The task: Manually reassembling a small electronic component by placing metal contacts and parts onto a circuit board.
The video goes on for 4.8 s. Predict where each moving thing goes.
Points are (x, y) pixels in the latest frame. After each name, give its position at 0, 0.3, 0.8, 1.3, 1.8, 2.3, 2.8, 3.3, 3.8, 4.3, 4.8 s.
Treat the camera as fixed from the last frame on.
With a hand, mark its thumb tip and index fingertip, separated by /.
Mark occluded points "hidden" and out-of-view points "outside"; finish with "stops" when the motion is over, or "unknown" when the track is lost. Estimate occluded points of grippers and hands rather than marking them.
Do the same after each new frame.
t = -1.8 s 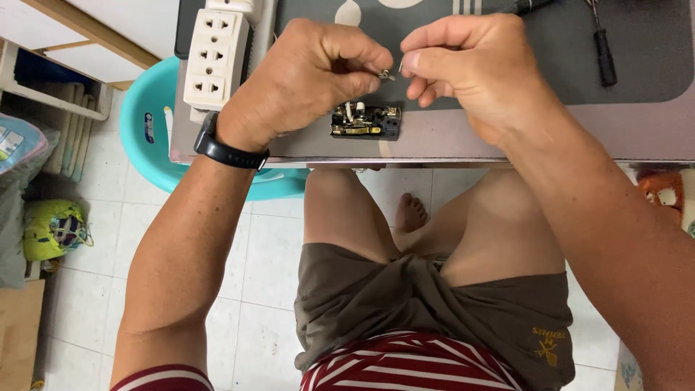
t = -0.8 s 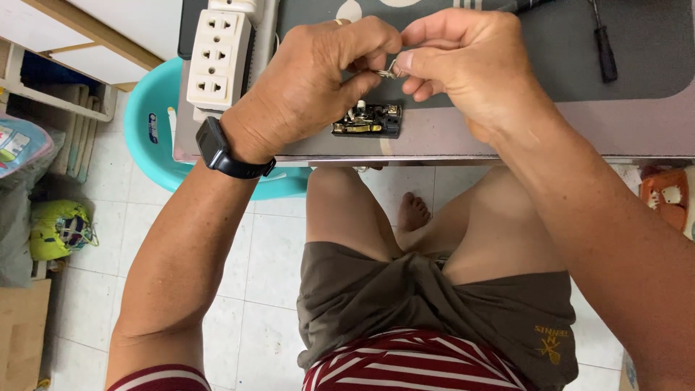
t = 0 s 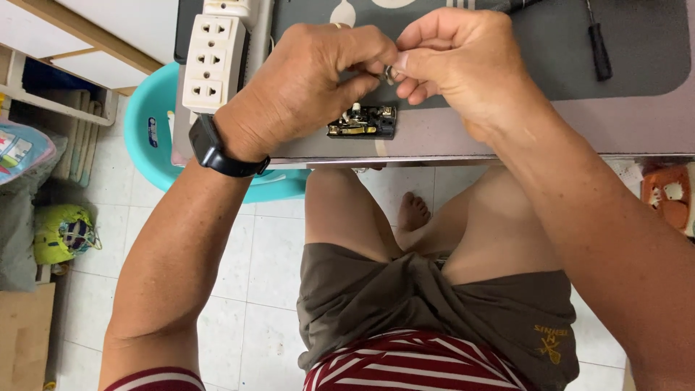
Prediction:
black circuit breaker mechanism with brass terminals: (362, 122) (362, 122) (362, 122) (362, 122) (362, 122) (362, 122) (362, 122) (362, 122) (362, 122) (373, 105) (378, 102)
small brass contact arm: (388, 74) (375, 68) (341, 63) (371, 76) (373, 71) (377, 72) (387, 62) (389, 63) (405, 64) (403, 69) (395, 85)
small bent silver wire link: (390, 73) (392, 71) (390, 70) (388, 69) (383, 60) (386, 61) (401, 47) (411, 83) hidden hidden hidden
left hand: (373, 77)/(379, 75) (362, 71)/(373, 72) (340, 73)/(342, 58) (363, 82)/(368, 67) (357, 80)/(350, 81) (355, 84)/(360, 82) (362, 77)/(366, 77) (371, 69)/(371, 66) (350, 110)/(340, 46) (366, 129)/(352, 75) (376, 126)/(348, 72)
right hand: (397, 63)/(394, 52) (399, 70)/(397, 52) (417, 64)/(397, 64) (396, 64)/(393, 30) (393, 51)/(395, 22) (401, 52)/(391, 34) (412, 45)/(414, 20) (398, 57)/(399, 62) (416, 51)/(417, 63) (410, 52)/(417, 63) (400, 67)/(408, 75)

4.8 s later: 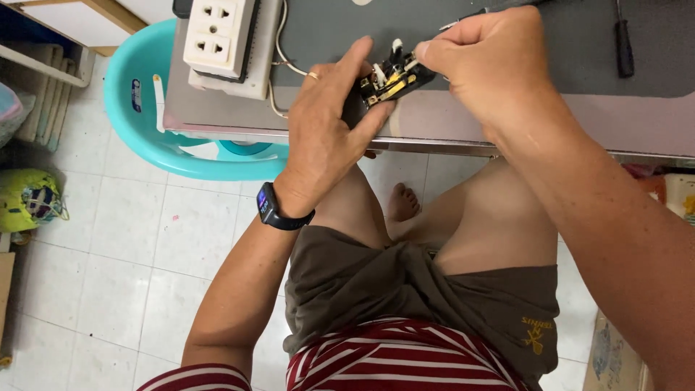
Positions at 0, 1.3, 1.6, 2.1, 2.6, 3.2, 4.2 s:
black circuit breaker mechanism with brass terminals: (395, 79) (389, 65) stops
small brass contact arm: (412, 64) (413, 122) (414, 130) (373, 158) (385, 196) (399, 211) (408, 230)
left hand: (387, 106)/(367, 43) (417, 133)/(415, 123) (400, 123)/(405, 128) (359, 154)/(369, 168) (374, 190)/(385, 217) (389, 200)/(392, 231) (400, 220)/(399, 248)
right hand: (420, 45)/(427, 55) (425, 112)/(418, 117) (431, 126)/(429, 148) (411, 262)/(398, 249) (437, 224)/(429, 230) (434, 184)/(418, 185) (420, 224)/(406, 213)

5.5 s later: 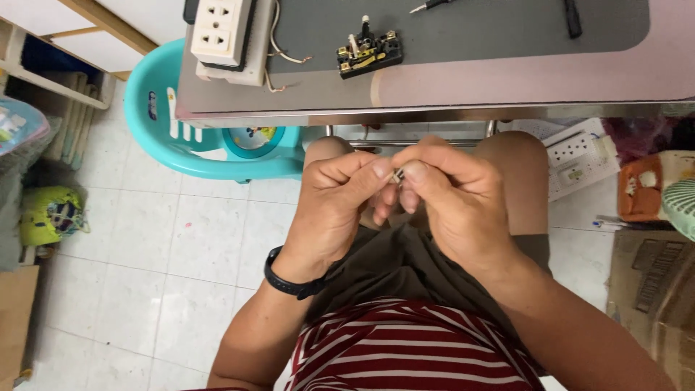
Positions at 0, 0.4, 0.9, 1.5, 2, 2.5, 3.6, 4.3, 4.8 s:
small brass contact arm: (396, 175) (387, 174) (391, 166) (395, 124) (391, 87) (393, 85) (407, 94) (417, 62) (397, 42)
small bent silver wire link: (401, 173) (390, 175) (394, 152) (398, 125) (392, 91) (393, 89) (409, 93) (424, 64) (399, 41)
left hand: (389, 164)/(393, 189) (380, 161)/(380, 191) (384, 147)/(370, 193) (389, 107)/(381, 145) (382, 80)/(389, 102) (384, 86)/(391, 97) (401, 101)/(405, 75) (362, 86)/(338, 36) (353, 71)/(356, 26)
right hand: (406, 168)/(392, 162) (396, 170)/(384, 157) (395, 176)/(398, 148) (405, 122)/(395, 106) (408, 73)/(400, 82) (399, 73)/(397, 77) (412, 91)/(418, 106) (427, 56)/(424, 62) (408, 33)/(407, 36)

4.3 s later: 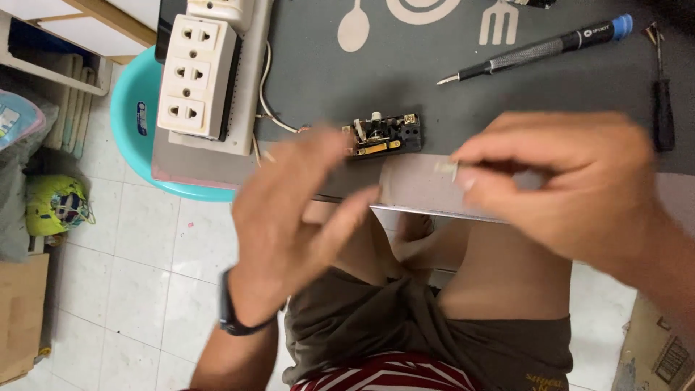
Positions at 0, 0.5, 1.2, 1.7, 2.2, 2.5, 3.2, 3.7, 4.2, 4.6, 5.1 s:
black circuit breaker mechanism with brass terminals: (383, 137) (386, 146) (374, 167) (380, 166) (378, 167) (378, 170) (369, 176) (378, 176) (370, 128) stops
small brass contact arm: (446, 168) (422, 138) (388, 175) (401, 172) (398, 169) (406, 171) (395, 181) (437, 141) (468, 157) (423, 217) hidden
small bent silver wire link: (455, 172) (425, 138) (391, 179) (401, 166) (394, 168) (407, 176) (392, 184) (445, 140) (475, 155) (429, 217) hidden
left hand: (374, 189)/(345, 142) (364, 154)/(369, 110) (348, 154)/(356, 163) (348, 170)/(361, 171) (346, 164)/(362, 162) (350, 165)/(358, 162) (336, 175)/(353, 169) (347, 164)/(364, 158) (298, 73)/(317, 46) (414, 245)/(430, 205) (380, 230)/(378, 208)
right hand: (460, 162)/(455, 171) (438, 128)/(436, 134) (397, 170)/(401, 171) (413, 165)/(420, 173) (394, 169)/(411, 167) (423, 159)/(419, 170) (399, 178)/(403, 177) (463, 142)/(443, 147) (485, 161)/(474, 151) (442, 202)/(413, 193) (406, 218)/(379, 192)

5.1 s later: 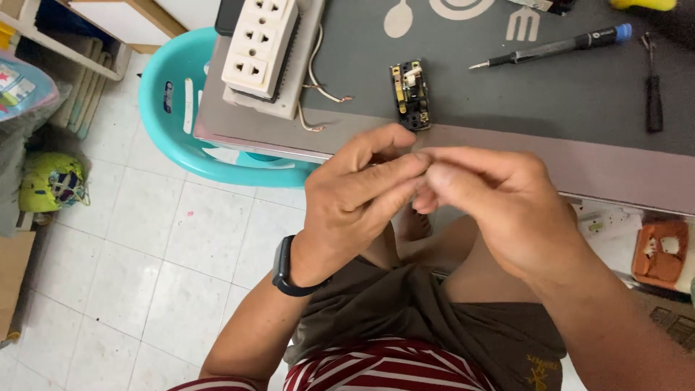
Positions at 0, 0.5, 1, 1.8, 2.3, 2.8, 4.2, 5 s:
black circuit breaker mechanism with brass terminals: (410, 96) (410, 96) (410, 96) (410, 96) (410, 96) (398, 108) stops
small brass contact arm: hidden hidden hidden (412, 127) (368, 125) (370, 115) (379, 157) (376, 163)
small bent silver wire link: hidden hidden hidden (414, 127) (365, 116) (368, 113) (375, 154) (377, 160)
left hand: (415, 178)/(419, 153) (416, 180)/(428, 160) (426, 171)/(422, 153) (404, 133)/(408, 120) (359, 122)/(364, 115) (366, 119)/(371, 119) (379, 171)/(376, 148) (377, 165)/(372, 166)
right hand: (436, 173)/(411, 153) (437, 178)/(410, 152) (433, 158)/(424, 142) (423, 134)/(414, 125) (437, 96)/(380, 87) (418, 115)/(402, 91) (388, 158)/(382, 153) (389, 163)/(384, 161)

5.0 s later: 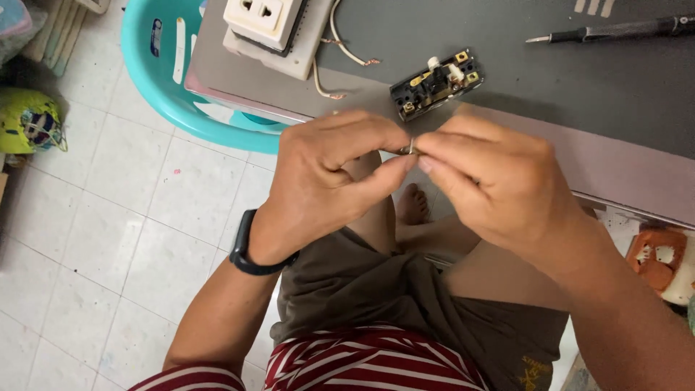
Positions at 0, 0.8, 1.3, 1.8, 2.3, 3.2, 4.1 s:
black circuit breaker mechanism with brass terminals: (437, 85) (439, 88) (444, 89) (449, 88) (449, 89) (464, 81) (464, 81)
small brass contact arm: (410, 151) (412, 92) (420, 94) (416, 92) (406, 103) (421, 88) (415, 119)
small bent silver wire link: (412, 147) (409, 87) (419, 86) hidden hidden hidden (415, 118)
left hand: (414, 153)/(408, 154) (413, 95)/(407, 100) (415, 95)/(420, 92) (406, 100)/(417, 89) (406, 114)/(407, 98) (422, 94)/(422, 99) (431, 126)/(427, 125)
right hand: (423, 152)/(418, 148) (471, 101)/(457, 50) (466, 100)/(456, 68) (463, 98)/(458, 67) (464, 102)/(457, 67) (467, 101)/(474, 42) (432, 123)/(422, 145)

